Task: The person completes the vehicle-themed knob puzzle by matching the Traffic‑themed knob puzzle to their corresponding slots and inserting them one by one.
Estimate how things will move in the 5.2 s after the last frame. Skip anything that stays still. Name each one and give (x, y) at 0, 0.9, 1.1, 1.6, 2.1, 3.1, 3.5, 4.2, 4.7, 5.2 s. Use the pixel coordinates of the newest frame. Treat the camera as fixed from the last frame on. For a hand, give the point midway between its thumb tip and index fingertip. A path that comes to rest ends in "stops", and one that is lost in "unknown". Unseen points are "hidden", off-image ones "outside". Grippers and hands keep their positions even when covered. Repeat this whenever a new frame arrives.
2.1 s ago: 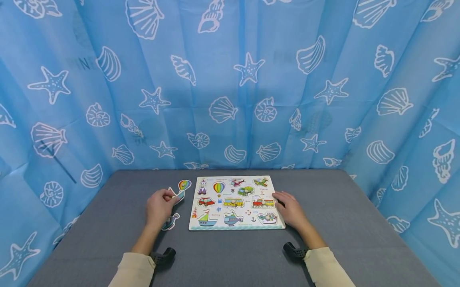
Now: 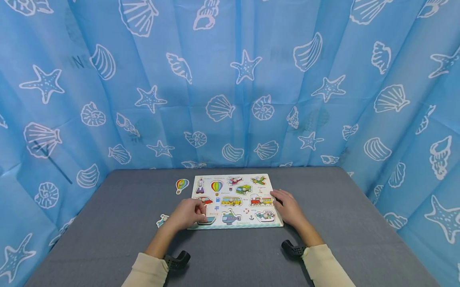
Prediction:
blue submarine puzzle piece: (163, 221) (163, 221) (163, 221) (163, 221) (163, 221) (167, 223) (168, 223) (169, 219) (182, 214) (199, 214)
left hand: (209, 218) (209, 220) (209, 220) (207, 218) (193, 213) (174, 219) (171, 220) (173, 217) (186, 212) (205, 213)

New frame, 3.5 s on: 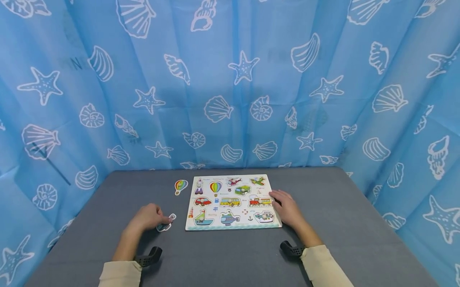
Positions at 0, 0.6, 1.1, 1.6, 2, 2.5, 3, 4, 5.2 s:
blue submarine puzzle piece: (165, 224) (167, 220) (180, 215) (196, 215) (211, 214) (221, 217) (227, 217) stops
left hand: (170, 221) (171, 218) (184, 213) (204, 214) (216, 214) (225, 214) (231, 215) (235, 217) (235, 217)

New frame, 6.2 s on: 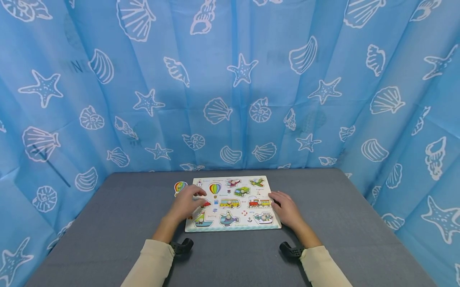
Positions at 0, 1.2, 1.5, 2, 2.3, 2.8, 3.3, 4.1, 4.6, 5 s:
rainbow hot-air balloon puzzle piece: (180, 187) (182, 187) (182, 187) (181, 188) (182, 191) (182, 191) (183, 189) (198, 182) (203, 187) (203, 186)
left hand: (211, 199) (190, 189) (189, 188) (186, 189) (184, 191) (184, 191) (185, 189) (202, 183) (205, 185) (207, 185)

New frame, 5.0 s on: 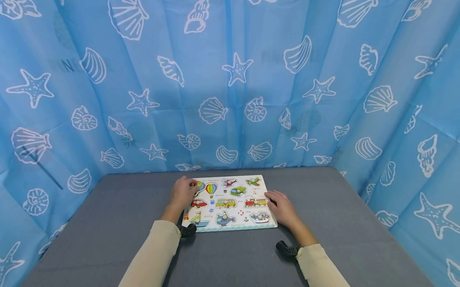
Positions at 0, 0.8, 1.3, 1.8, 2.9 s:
rainbow hot-air balloon puzzle piece: (199, 187) (201, 186) (208, 183) (210, 184) (211, 188)
left hand: (203, 185) (205, 186) (211, 185) (214, 186) (217, 190)

